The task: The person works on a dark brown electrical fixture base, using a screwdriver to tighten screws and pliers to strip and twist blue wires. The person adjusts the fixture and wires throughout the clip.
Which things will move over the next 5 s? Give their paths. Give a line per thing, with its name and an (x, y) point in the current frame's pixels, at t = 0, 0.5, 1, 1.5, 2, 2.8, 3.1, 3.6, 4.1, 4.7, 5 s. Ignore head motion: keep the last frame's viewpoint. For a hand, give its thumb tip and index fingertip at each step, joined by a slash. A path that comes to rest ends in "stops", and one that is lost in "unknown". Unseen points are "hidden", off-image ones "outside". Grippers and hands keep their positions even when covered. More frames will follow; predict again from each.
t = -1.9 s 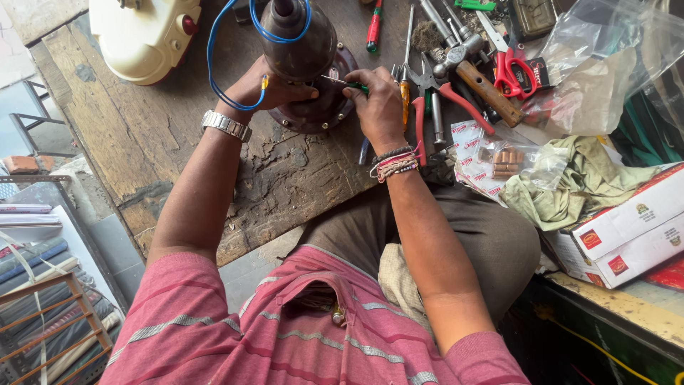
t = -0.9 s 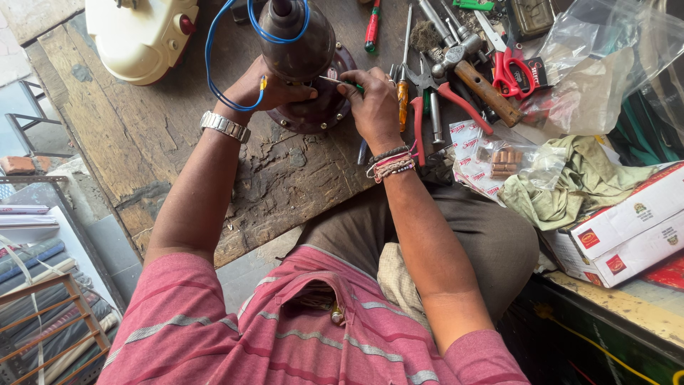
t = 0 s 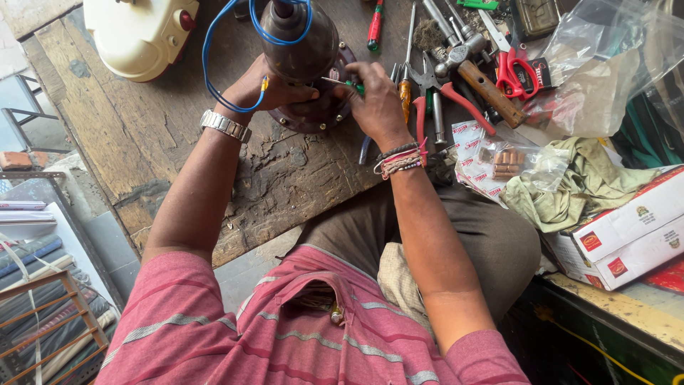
dark brown electrical fixture with blue wires: (302, 60) (304, 63) (303, 60) (304, 62) (302, 59) (301, 61) (300, 61) (302, 64) (299, 59) (301, 64) (307, 46)
small green-handled screwdriver: (351, 84) (349, 85) (349, 88) (345, 88) (343, 86) (341, 87) (344, 90) (344, 94) (330, 92) (379, 59) (400, 43)
left hand: (314, 99)/(311, 71) (313, 100)/(315, 70) (311, 98)/(312, 70) (309, 99)/(312, 72) (311, 97)/(310, 70) (309, 97)/(311, 71) (309, 97)/(309, 73) (306, 97)/(308, 78) (309, 95)/(311, 65) (307, 64)/(301, 53) (308, 52)/(327, 49)
right hand: (336, 89)/(351, 73) (345, 77)/(350, 79) (336, 86)/(347, 76) (340, 83)/(349, 82) (338, 80)/(346, 86) (335, 82)/(342, 82) (334, 92)/(338, 80) (333, 96)/(333, 80) (335, 93)/(329, 92) (376, 68)/(375, 61) (401, 51)/(395, 44)

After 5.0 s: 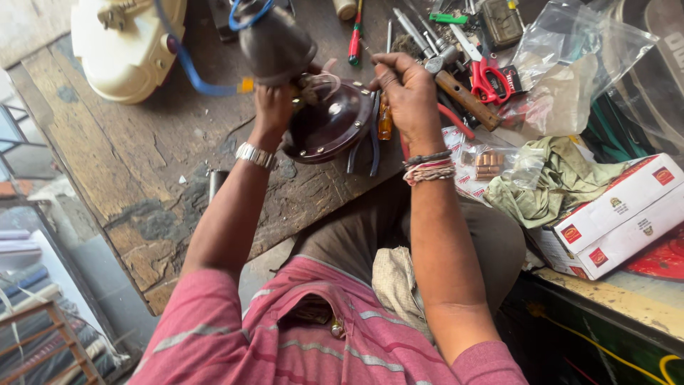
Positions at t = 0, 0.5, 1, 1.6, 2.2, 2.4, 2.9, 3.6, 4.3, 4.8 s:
dark brown electrical fixture with blue wires: (289, 66) (322, 60) (318, 67) (322, 68) (324, 74) (326, 78) (328, 83) stops
small green-handled screwdriver: (376, 60) (429, 88) (383, 130) (389, 127) (386, 107) (380, 108) (435, 65) (392, 96) (397, 89) (367, 111)
left hand: (290, 72)/(308, 68) (326, 56)/(336, 77) (332, 63)/(336, 69) (327, 64)/(341, 73) (334, 72)/(346, 79) (339, 76)/(350, 82) (343, 83)/(353, 81) stops
right hand: (377, 67)/(371, 60) (422, 88)/(428, 74) (364, 167)/(370, 131) (365, 155)/(371, 132) (379, 113)/(372, 100) (364, 114)/(368, 107) (414, 55)/(419, 73) (380, 103)/(386, 97) (378, 86)/(382, 81) (362, 128)/(370, 114)

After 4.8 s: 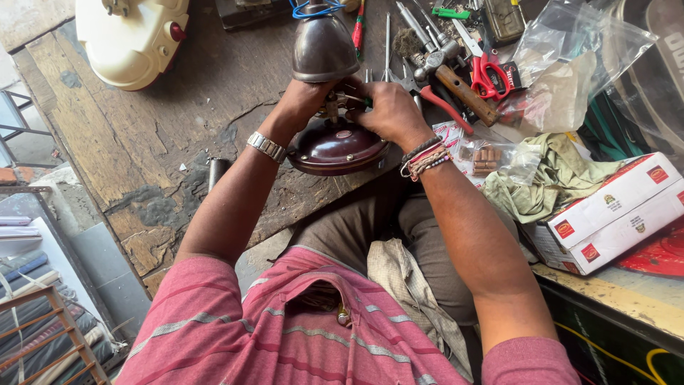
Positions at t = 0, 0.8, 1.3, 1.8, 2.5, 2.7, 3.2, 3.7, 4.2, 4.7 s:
dark brown electrical fixture with blue wires: (326, 72) (323, 72) (323, 70) (322, 72) (324, 70) (323, 69) (329, 85) (299, 79) (316, 94) (320, 86)
small green-handled screwdriver: (363, 101) (359, 103) (389, 73) (354, 111) (417, 68) (417, 71) (390, 78) (374, 81) (381, 77) (384, 75)
left hand: (342, 72)/(349, 73) (341, 72)/(349, 73) (341, 72)/(349, 78) (337, 73)/(339, 78) (338, 68)/(347, 79) (340, 68)/(347, 80) (356, 96)/(358, 87) (317, 75)/(321, 67) (338, 82)/(333, 59) (352, 76)/(348, 51)
right hand: (357, 118)/(366, 103) (360, 111)/(359, 85) (365, 68)/(369, 64) (352, 115)/(355, 86) (389, 68)/(392, 64) (392, 75)/(392, 69) (369, 74)/(371, 77) (355, 75)/(359, 81) (360, 68)/(363, 70) (366, 72)/(373, 50)

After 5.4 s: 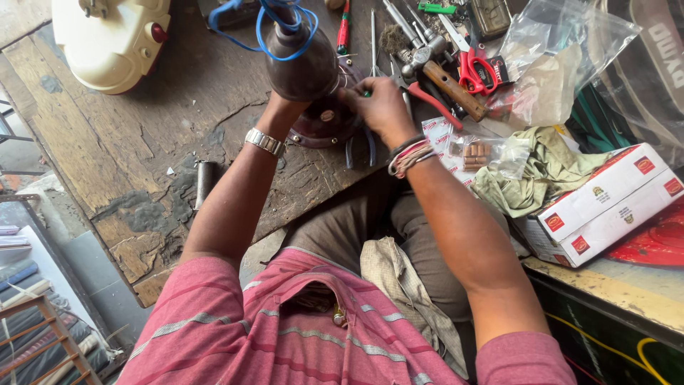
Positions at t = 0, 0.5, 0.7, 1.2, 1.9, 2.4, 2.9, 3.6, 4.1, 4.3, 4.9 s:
dark brown electrical fixture with blue wires: (306, 81) (310, 87) (312, 89) (309, 93) (295, 61) (290, 80) (301, 70) (304, 65) (301, 70) (304, 75) (305, 76)
small green-handled screwdriver: (363, 91) (380, 71) (381, 77) (378, 77) (362, 81) (357, 89) (383, 76) (363, 95) (384, 81) (368, 85) (363, 93)
left hand: (333, 72)/(324, 48) (341, 81)/(333, 53) (342, 84)/(334, 55) (328, 97)/(316, 65) (311, 82)/(297, 62) (341, 101)/(335, 73) (336, 85)/(341, 74) (342, 81)/(342, 72) (347, 80)/(345, 74) stops
right hand: (343, 96)/(350, 102) (366, 74)/(367, 73) (361, 78)/(362, 78) (357, 74)/(359, 76) (341, 84)/(329, 56) (343, 87)/(321, 59) (372, 78)/(365, 54) (344, 99)/(348, 102) (363, 89)/(372, 88) (355, 88)/(360, 80) (363, 77)/(356, 70)

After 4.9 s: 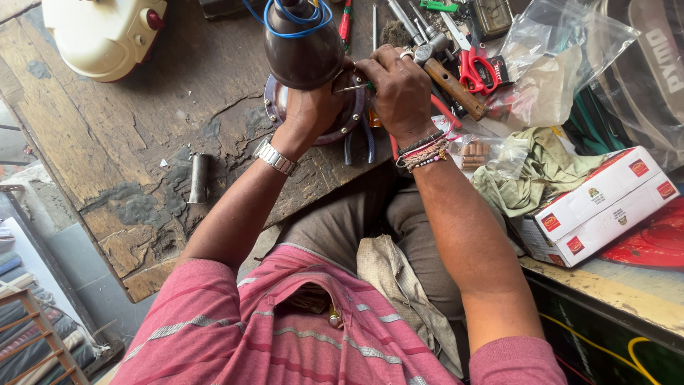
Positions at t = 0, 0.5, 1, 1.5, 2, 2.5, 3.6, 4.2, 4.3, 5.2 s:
small green-handled screwdriver: (366, 87) (367, 87) (383, 76) (366, 95) (367, 95) (384, 81) (362, 101) (371, 92) (361, 100) (364, 96)
right hand: (366, 70)/(360, 62) (365, 76)/(361, 65) (361, 84)/(361, 81) (366, 77)/(364, 73) (363, 78)/(364, 70) (360, 80)/(378, 63) (363, 80)/(360, 67) (358, 81)/(368, 64) (362, 81)/(357, 66) (352, 82)/(362, 77)

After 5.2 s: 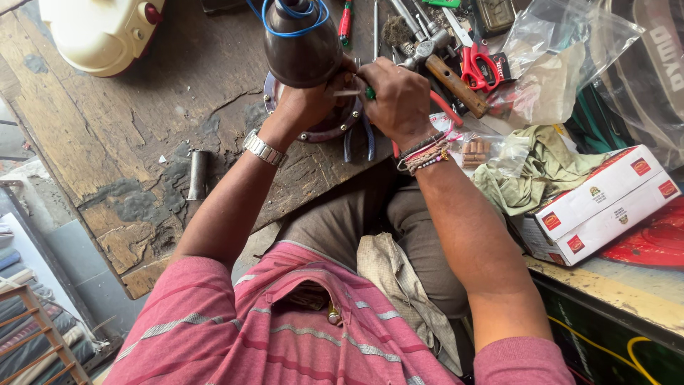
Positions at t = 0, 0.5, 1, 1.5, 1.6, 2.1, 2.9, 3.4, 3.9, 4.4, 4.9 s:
dark brown electrical fixture with blue wires: (303, 65) (297, 97) (308, 76) (303, 80) (302, 81) (300, 67) (298, 59) stops
small green-handled screwdriver: (364, 93) (371, 85) (355, 91) (362, 84) (356, 88) (338, 98) (354, 82) (342, 84) (341, 88) (337, 84) (332, 84)
left hand: (347, 77)/(354, 70) (333, 117)/(336, 105) (295, 108)/(289, 88) (324, 91)/(316, 64) (324, 89)/(317, 57) (321, 85)/(320, 53) (320, 74)/(322, 39) (320, 64)/(306, 30) (317, 67)/(300, 36) (317, 65)/(307, 30) (318, 68)/(305, 30)
right hand: (352, 79)/(362, 73) (346, 94)/(336, 78) (334, 103)/(329, 87) (336, 103)/(346, 91) (337, 107)/(338, 100) (333, 91)/(332, 85) (341, 86)/(339, 76) (337, 83)/(342, 58) (336, 84)/(329, 68) (328, 85)/(329, 78) (327, 86)/(329, 78)

